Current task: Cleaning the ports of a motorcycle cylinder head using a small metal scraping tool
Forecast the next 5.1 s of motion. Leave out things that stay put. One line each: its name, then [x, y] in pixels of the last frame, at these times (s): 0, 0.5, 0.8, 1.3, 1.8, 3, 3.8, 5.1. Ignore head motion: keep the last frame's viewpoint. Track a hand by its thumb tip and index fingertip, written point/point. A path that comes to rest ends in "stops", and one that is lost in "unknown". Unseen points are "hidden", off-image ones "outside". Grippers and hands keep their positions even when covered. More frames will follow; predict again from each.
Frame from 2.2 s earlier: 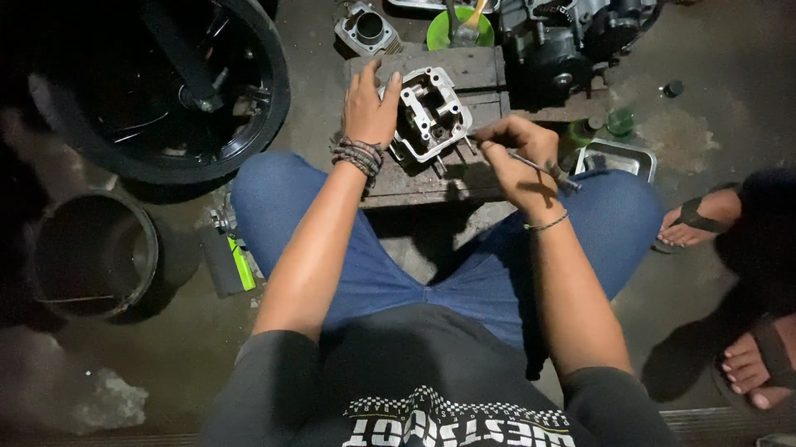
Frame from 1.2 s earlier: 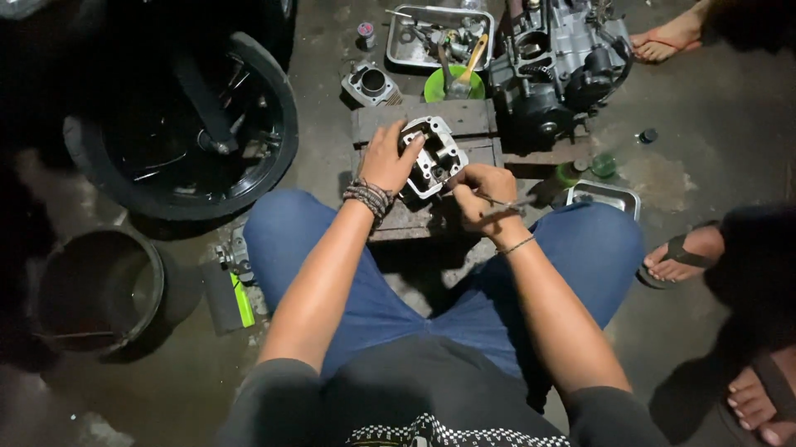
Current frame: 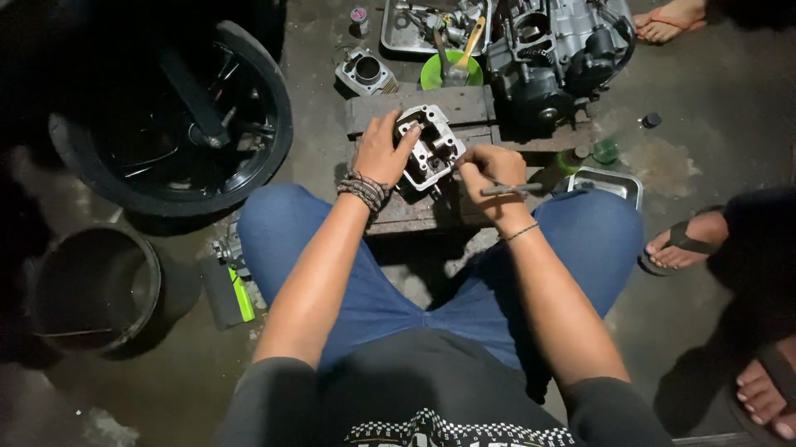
silver motorcycle cylinder head: [428, 148] [427, 147] [426, 145] [427, 148] [428, 149] [427, 149] [424, 147] [408, 142]
T-handle metal scraping tool: [493, 183] [479, 196] [470, 195] [490, 186] [483, 182] [483, 176] [485, 181] [521, 170]
left hand: [420, 129]/[399, 112] [420, 128]/[399, 111] [419, 126]/[399, 109] [415, 130]/[397, 109] [418, 131]/[398, 110] [418, 132]/[398, 111] [418, 132]/[399, 111] [475, 200]/[483, 155]
right hand: [469, 166]/[462, 170] [459, 176]/[450, 179] [457, 175]/[448, 178] [464, 180]/[460, 178] [464, 173]/[461, 164] [464, 173]/[456, 169] [455, 170]/[449, 167] [492, 159]/[483, 155]

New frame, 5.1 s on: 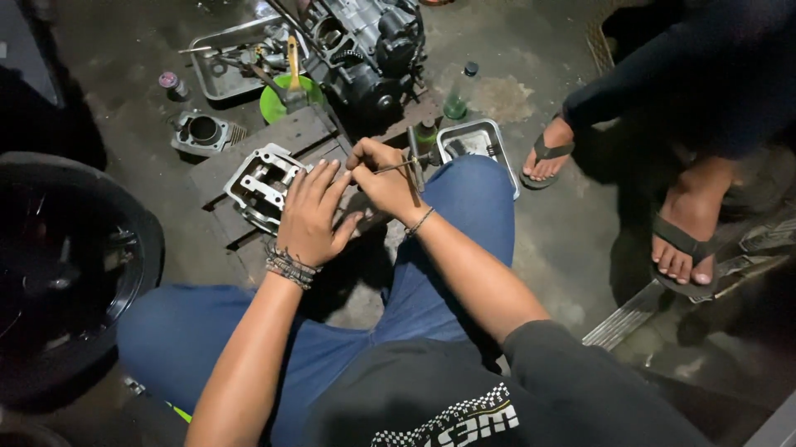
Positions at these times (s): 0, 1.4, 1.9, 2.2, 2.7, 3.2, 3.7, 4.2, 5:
silver motorcycle cylinder head: [271, 189] [303, 193] stops
T-handle metal scraping tool: [391, 168] [381, 181] [382, 193] [373, 195] [367, 202] [340, 171] [344, 182] [390, 186] [368, 195]
left hand: [363, 212]/[348, 170] [312, 217]/[284, 164] [323, 218]/[267, 151] [324, 206]/[272, 156] [332, 221]/[275, 162] [330, 232]/[278, 160] [326, 222]/[272, 161] [326, 233]/[259, 162] [331, 223]/[267, 181]
right hand: [361, 169]/[350, 169] [356, 177]/[350, 176] [351, 170]/[333, 173] [342, 186]/[332, 172] [338, 188]/[327, 185] [327, 172]/[315, 145] [329, 180]/[313, 169] [366, 186]/[352, 173] [346, 187]/[340, 185]

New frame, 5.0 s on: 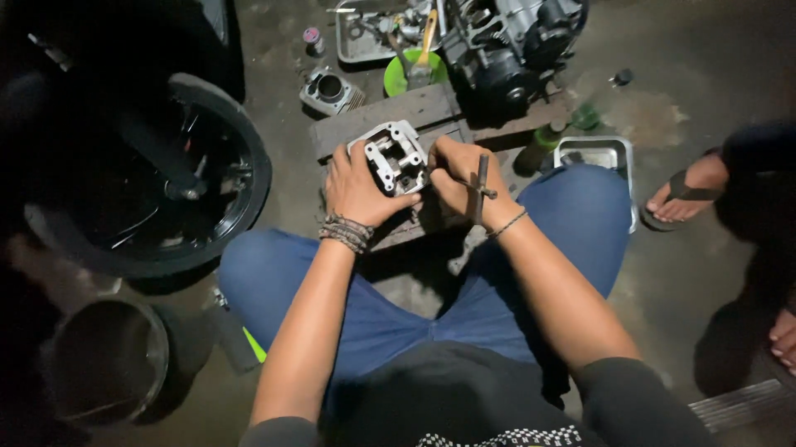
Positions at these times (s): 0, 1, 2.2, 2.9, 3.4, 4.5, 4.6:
T-handle metal scraping tool: [463, 183] [458, 192] [441, 154] [463, 176] [455, 183] [445, 192] [449, 193]
left hand: [415, 201]/[366, 145] [407, 194]/[364, 139] [417, 204]/[376, 146] [421, 191]/[385, 138] [419, 192]/[380, 142] [415, 179]/[383, 131] [417, 179]/[385, 132]
right hand: [442, 169]/[436, 166] [434, 178]/[430, 173] [426, 159]/[424, 151] [436, 159]/[436, 140] [440, 172]/[436, 172] [428, 174]/[433, 174] [433, 174]/[437, 175]

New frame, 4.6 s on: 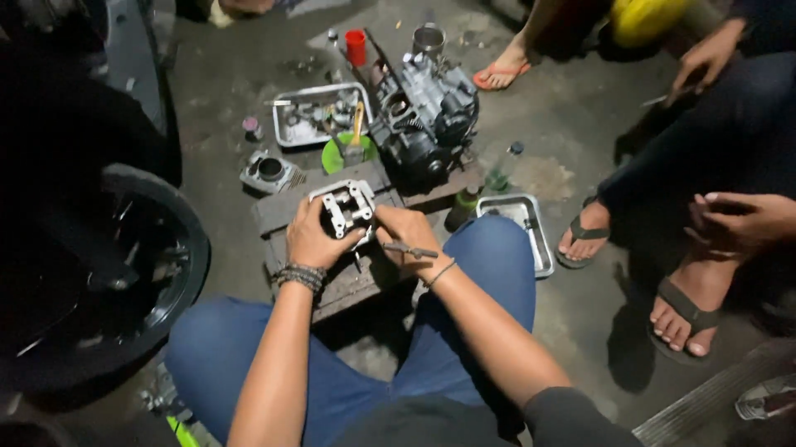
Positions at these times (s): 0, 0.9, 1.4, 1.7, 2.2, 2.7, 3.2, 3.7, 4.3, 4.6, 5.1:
T-handle metal scraping tool: [397, 243] [383, 243] [413, 230] [410, 216] [418, 215] [418, 218] [408, 241] [405, 231] [408, 234] [407, 235] [421, 220]
right hand: [380, 229]/[384, 229] [372, 229]/[374, 228] [396, 213]/[385, 215] [393, 203]/[381, 199] [399, 207]/[389, 205] [401, 215]/[393, 219] [388, 222]/[387, 229] [390, 219]/[388, 223] [391, 222]/[387, 224] [391, 222]/[387, 225] [403, 218]/[394, 215]

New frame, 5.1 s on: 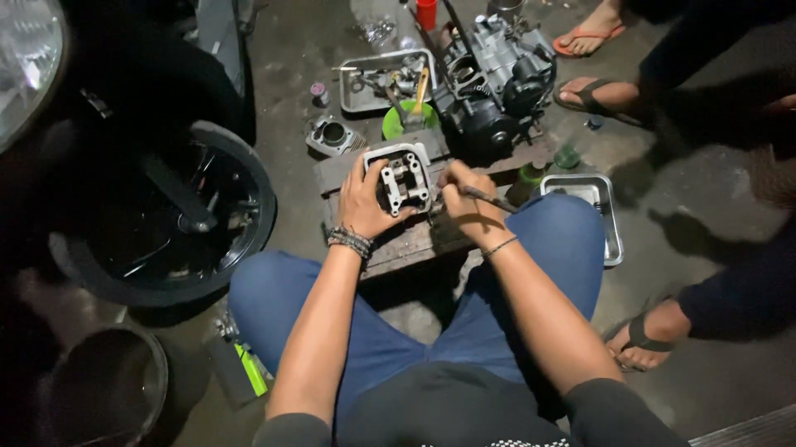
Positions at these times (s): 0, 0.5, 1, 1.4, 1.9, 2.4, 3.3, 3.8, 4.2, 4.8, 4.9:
T-handle metal scraping tool: [470, 192] [457, 195] [454, 199] [451, 201] [462, 206] [458, 198] [446, 204] [448, 203] [462, 211] [476, 203] [475, 202]
right hand: [451, 189]/[443, 186] [440, 185]/[434, 187] [439, 181]/[432, 183] [434, 181]/[428, 183] [443, 195]/[437, 199] [437, 175]/[425, 179] [432, 182]/[427, 187] [434, 181]/[431, 186] [439, 189]/[434, 192] [454, 187]/[443, 196] [453, 184]/[440, 190]

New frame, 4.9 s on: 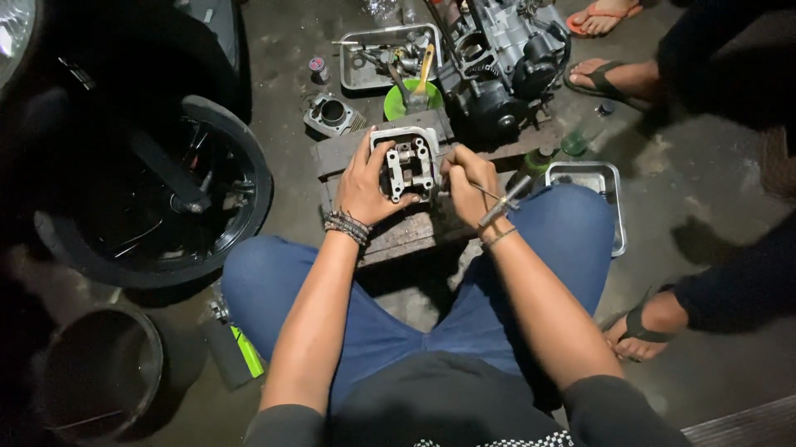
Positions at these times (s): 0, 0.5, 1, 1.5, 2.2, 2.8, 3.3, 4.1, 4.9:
T-handle metal scraping tool: [484, 190] [471, 199] [462, 188] [462, 176] [464, 164] [481, 188] [459, 190] [462, 205] [471, 196]
right hand: [461, 170]/[446, 176] [450, 185]/[440, 190] [442, 169]/[435, 172] [445, 162]/[435, 166] [444, 155]/[444, 166] [460, 168]/[447, 173] [443, 165]/[432, 164] [443, 186]/[438, 191] [448, 177]/[434, 184]

